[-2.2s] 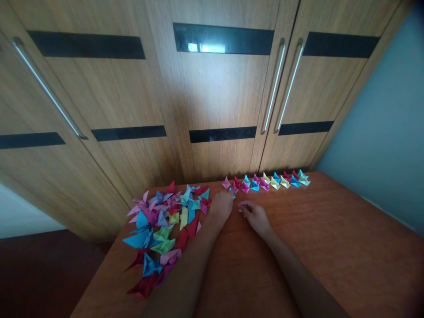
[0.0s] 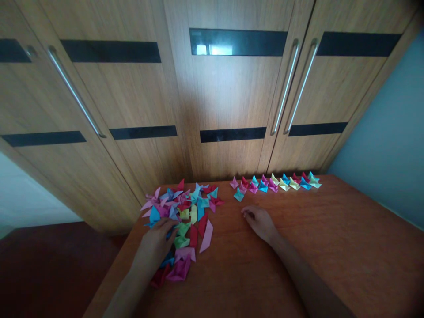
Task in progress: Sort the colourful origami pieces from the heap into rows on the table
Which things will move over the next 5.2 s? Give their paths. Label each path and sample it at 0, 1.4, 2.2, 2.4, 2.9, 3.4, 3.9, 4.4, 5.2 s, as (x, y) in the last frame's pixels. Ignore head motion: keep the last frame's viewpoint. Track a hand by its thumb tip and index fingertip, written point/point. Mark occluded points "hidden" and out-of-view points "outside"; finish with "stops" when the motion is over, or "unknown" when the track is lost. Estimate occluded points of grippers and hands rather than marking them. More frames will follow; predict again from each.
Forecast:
light green paper boat: (183, 230) (234, 220) (235, 220) (238, 222) (245, 223) (252, 191) (251, 193) stops
left hand: (176, 228)/(179, 226) (230, 226)/(231, 222) (226, 224)/(230, 218) (228, 226)/(231, 220) (238, 232)/(244, 232) (253, 201)/(256, 202) (253, 198)/(255, 199) (244, 211)/(243, 211) (157, 279)/(157, 260)
right hand: (247, 214)/(241, 213) (242, 218)/(241, 220) (244, 214)/(241, 219) (245, 213)/(242, 217) (248, 210)/(245, 214) (260, 205)/(257, 206) (260, 205)/(257, 205) (259, 205)/(257, 207) (244, 220)/(240, 220)

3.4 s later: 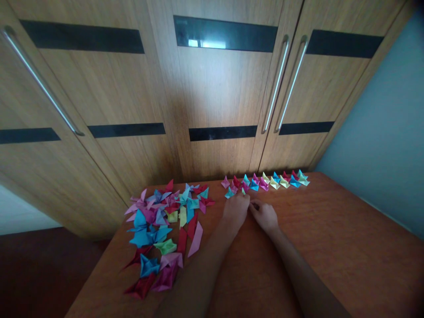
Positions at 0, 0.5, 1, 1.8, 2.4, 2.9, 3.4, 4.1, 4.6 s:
red paper boat: (140, 287) (140, 287) (140, 287) (142, 288) (156, 274) (166, 265) (178, 239) (221, 222) (220, 225)
magenta paper boat: (165, 278) (165, 278) (165, 278) (165, 278) (180, 264) stops
blue paper boat: (148, 267) (148, 267) (148, 267) (148, 267) (170, 243) stops
light green paper boat: (166, 246) (166, 246) (166, 246) (166, 246) (179, 239) stops
pink paper boat: (172, 260) (172, 260) (172, 260) (172, 260) (188, 251) stops
left hand: (244, 201)/(247, 203) (244, 198)/(246, 199) (234, 213)/(234, 212) (139, 292)/(140, 269) (165, 268)/(173, 250) (157, 273)/(162, 265) (163, 247)/(166, 242) (214, 226)/(218, 222) (213, 227)/(217, 227)
right hand: (251, 205)/(248, 206) (251, 205)/(248, 205) (250, 205)/(248, 207) (234, 221)/(230, 222) (234, 221)/(230, 222) (234, 221)/(230, 222) (230, 219)/(227, 221) (226, 222)/(227, 222) (226, 222)/(226, 225)

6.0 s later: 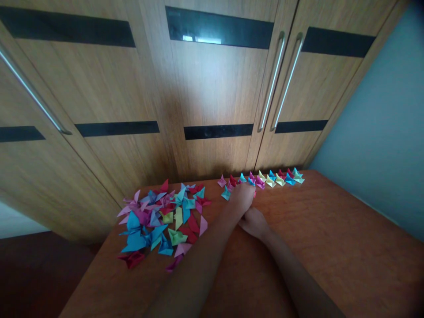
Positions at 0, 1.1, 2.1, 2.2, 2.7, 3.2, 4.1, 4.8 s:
magenta paper boat: (175, 263) (175, 263) (176, 268) (176, 269) (194, 244) (212, 225) (258, 191) (258, 192)
left hand: (252, 194)/(253, 196) (195, 226)/(200, 225) (167, 276)/(174, 262) (167, 277)/(176, 267) (186, 243)/(193, 241) (206, 224)/(208, 221) (203, 234)/(209, 231) (189, 231)/(197, 224)
right hand: (240, 217)/(240, 220) (252, 199)/(254, 191) (251, 197)/(250, 190) (247, 200)/(246, 192) (212, 234)/(209, 229) (220, 224)/(222, 226) (260, 196)/(264, 198) (259, 199)/(264, 203)

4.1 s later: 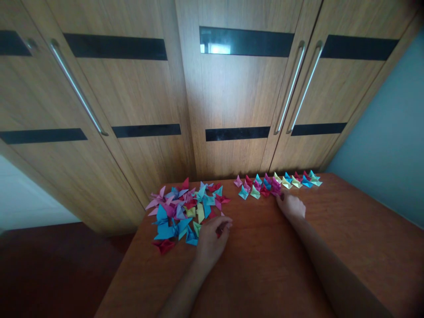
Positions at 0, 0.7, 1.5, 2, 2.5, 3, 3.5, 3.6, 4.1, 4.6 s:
blue paper boat: (191, 237) (191, 237) (191, 237) (194, 243) (192, 249) (236, 216) (264, 214) (264, 215) (293, 191) (286, 189)
left hand: (228, 225)/(233, 224) (214, 222)/(221, 217) (189, 252)/(195, 249) (186, 239)/(200, 235) (184, 245)/(197, 242) (229, 221)/(237, 213) (257, 215)/(262, 213) (257, 215)/(262, 212) (258, 217)/(264, 213) (257, 218)/(264, 215)
right hand: (277, 195)/(281, 197) (276, 198)/(282, 202) (254, 213)/(256, 218) (253, 214)/(256, 218) (253, 214)/(255, 218) (263, 205)/(260, 209) (271, 218)/(268, 212) (272, 217)/(269, 213) (296, 196)/(299, 197) (288, 194)/(293, 193)

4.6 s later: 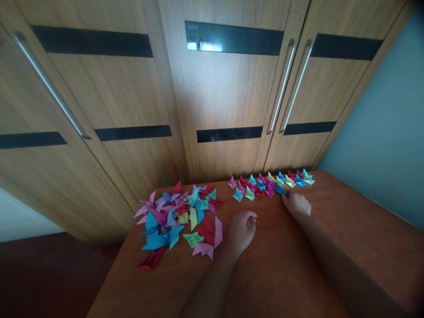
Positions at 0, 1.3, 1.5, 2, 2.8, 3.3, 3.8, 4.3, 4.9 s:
light green paper boat: (193, 238) (193, 238) (193, 238) (193, 238) (215, 216) (246, 225) (255, 223) (294, 192) (290, 187)
left hand: (252, 221)/(258, 218) (251, 222)/(258, 218) (253, 227)/(261, 222) (177, 255)/(192, 239) (205, 224)/(208, 216) (241, 225)/(241, 221) (251, 224)/(250, 224) (255, 234)/(261, 230) (253, 235)/(262, 231)
right hand: (282, 194)/(286, 193) (272, 200)/(276, 204) (263, 210)/(265, 214) (261, 213)/(263, 217) (257, 213)/(254, 216) (252, 225)/(250, 225) (261, 224)/(260, 225) (299, 197)/(300, 200) (290, 192)/(295, 190)

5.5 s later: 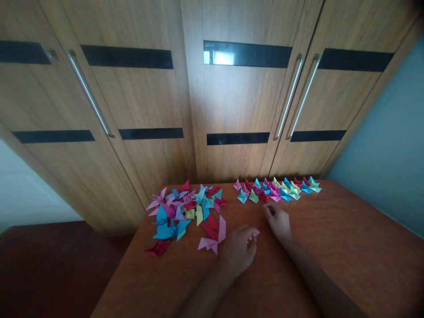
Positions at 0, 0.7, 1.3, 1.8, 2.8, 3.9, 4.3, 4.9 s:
pink paper boat: (208, 244) (209, 244) (200, 233) (246, 220) (271, 213) (304, 192) stops
left hand: (253, 239)/(262, 234) (205, 254)/(210, 239) (198, 237)/(199, 226) (243, 218)/(242, 214) (257, 220)/(261, 212) (258, 224)/(264, 223) (256, 225)/(264, 223) (190, 203)/(190, 198)
right hand: (266, 206)/(264, 208) (254, 215)/(253, 218) (254, 216)/(253, 219) (250, 225)/(246, 217) (277, 215)/(275, 215) (306, 197)/(310, 196) (307, 203)/(305, 206) (270, 211)/(274, 221)

